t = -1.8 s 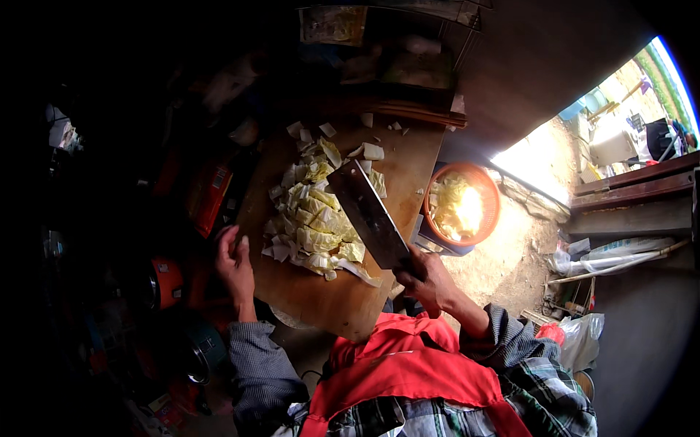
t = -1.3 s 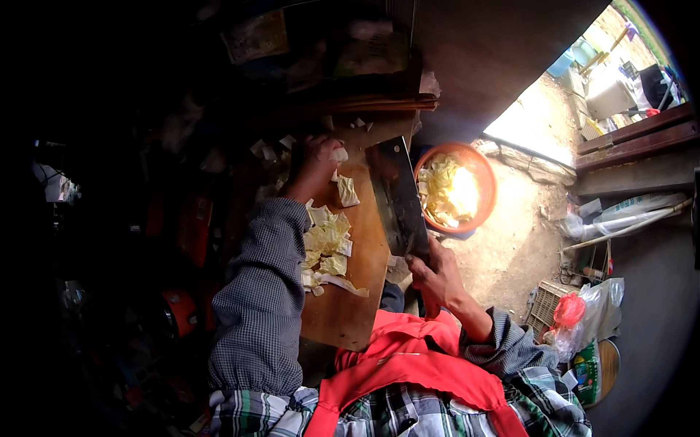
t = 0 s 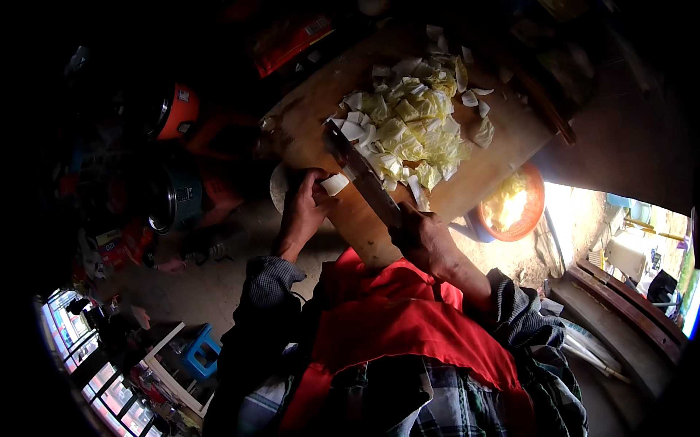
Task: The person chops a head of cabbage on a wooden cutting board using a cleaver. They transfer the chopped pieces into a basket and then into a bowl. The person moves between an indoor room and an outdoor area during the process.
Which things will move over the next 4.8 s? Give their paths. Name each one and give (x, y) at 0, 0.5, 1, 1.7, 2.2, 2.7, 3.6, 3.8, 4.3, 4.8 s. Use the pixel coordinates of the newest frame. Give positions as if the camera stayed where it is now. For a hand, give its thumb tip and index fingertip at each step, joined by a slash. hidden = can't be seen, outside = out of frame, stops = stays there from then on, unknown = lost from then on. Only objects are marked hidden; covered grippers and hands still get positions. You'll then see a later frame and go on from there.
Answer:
cleaver with wooden handle: (364, 178) (343, 181) (391, 151) (514, 110) (505, 140) (431, 198) (383, 172) (369, 176) (428, 164) (449, 195)
white cabbage piece: (334, 184) (318, 155) hidden hidden hidden hidden hidden hidden hidden hidden
white cabbage piece: hidden hidden hidden hidden (471, 76) (472, 70) (355, 173) (355, 175) hidden hidden
left hand: (337, 201)/(327, 178) (334, 192)/(331, 181) (280, 208)/(272, 195) (438, 51)/(436, 38) (474, 84)/(480, 74) (470, 68)/(470, 59) (346, 187)/(344, 179) (352, 185)/(352, 177) (345, 166)/(318, 134) (406, 180)/(389, 117)
right hand: (394, 233)/(401, 221) (380, 228)/(381, 212) (417, 208)/(425, 197) (521, 157)/(526, 149) (509, 193)/(514, 191) (450, 257)/(455, 244) (421, 221)/(424, 207) (412, 219)/(412, 205) (433, 228)/(436, 219) (419, 230)/(419, 226)

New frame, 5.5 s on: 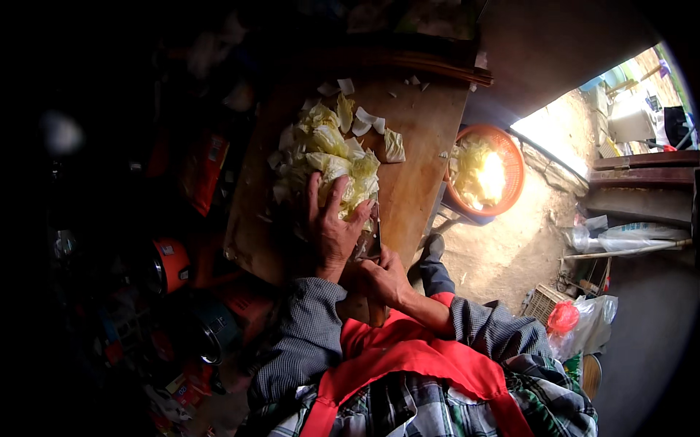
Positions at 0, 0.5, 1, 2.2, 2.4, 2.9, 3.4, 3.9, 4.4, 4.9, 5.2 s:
cleaver with wooden handle: (370, 235) (365, 237) (464, 196) (492, 165) (443, 157) (374, 151) (360, 155) (440, 162) (501, 179) (494, 167) (507, 159)
pile of chopped cabbage: (328, 166) (326, 177) (444, 153) (342, 137) (342, 137) (333, 139) (337, 135) (435, 135) (493, 161) (481, 169) (486, 167)
left hand: (367, 202)/(346, 178) (360, 205)/(341, 183) (471, 172)/(474, 145) (464, 174)/(464, 155) (309, 151)/(280, 133) (347, 167)/(320, 114) (354, 151)/(338, 126) (435, 155)/(434, 121) (498, 176)/(495, 155) (486, 180)/(478, 149) (485, 179)/(487, 162)
right hand: (361, 260)/(358, 254) (358, 272)/(354, 267) (451, 240)/(446, 234) (503, 212)/(500, 205) (454, 201)/(450, 193) (373, 197)/(370, 185) (350, 198)/(350, 194) (420, 210)/(420, 202) (492, 204)/(490, 203) (499, 205)/(505, 188) (514, 210)/(518, 182)

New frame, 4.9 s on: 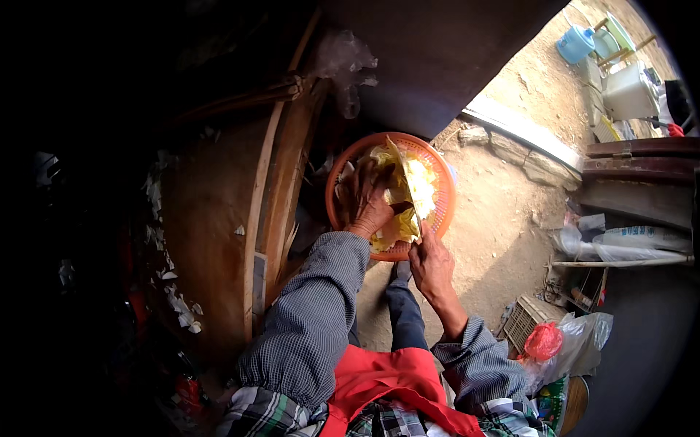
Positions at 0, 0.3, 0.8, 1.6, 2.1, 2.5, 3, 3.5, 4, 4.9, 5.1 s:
cleaver with wooden handle: (409, 191) (385, 200) (208, 148) (171, 219) (225, 234) (213, 260) (184, 261) (382, 224) (430, 214) (188, 210) (160, 240)
left hand: (404, 207)/(389, 166) (350, 236)/(345, 212) (180, 149)/(182, 137) (160, 257)/(156, 240) (230, 328)/(170, 293) (200, 287)/(157, 250) (179, 274)/(160, 258) (381, 227)/(377, 205) (394, 201)/(391, 172) (190, 270)/(185, 252) (190, 300)/(202, 282)
right hand: (416, 246)/(427, 221) (403, 277)/(402, 240) (249, 206)/(241, 169) (205, 235)/(192, 218) (251, 284)/(252, 276) (220, 308)/(224, 296) (201, 320)/(202, 312) (362, 282)/(365, 279) (427, 259)/(425, 255) (231, 262)/(222, 230) (204, 311)/(189, 274)

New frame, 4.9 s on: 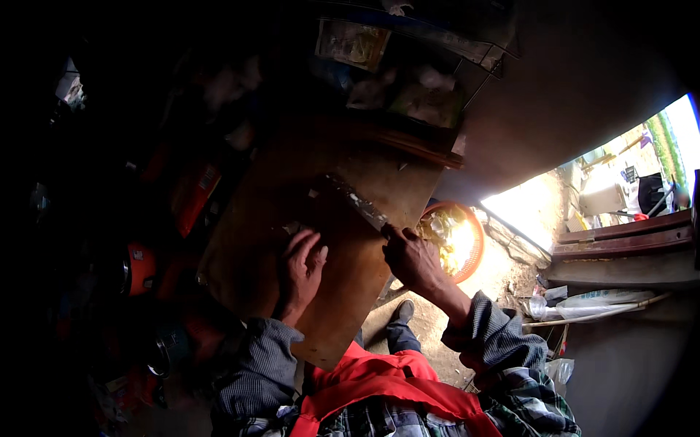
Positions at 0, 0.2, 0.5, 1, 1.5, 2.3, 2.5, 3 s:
cleaver with wooden handle: (357, 204) (319, 216) (268, 243) (257, 284) (275, 312) (280, 301) (259, 309) (254, 309)
straw hand brush: (410, 146) (410, 146) (410, 146) (357, 145) (307, 263) (265, 327) (314, 248) (346, 214)
left hand: (326, 252)/(322, 236) (348, 271)/(350, 262) (301, 283)/(300, 271) (277, 327)/(274, 326) (267, 340)/(269, 339) (243, 352)/(240, 345) (240, 358)/(235, 347) (270, 349)/(268, 345)
right hand: (388, 250)/(388, 227) (344, 286)/(347, 251) (343, 229)/(341, 208) (371, 166)/(366, 144) (378, 303)/(368, 271) (359, 354)/(337, 328) (388, 301)/(381, 268) (394, 240)/(388, 216)

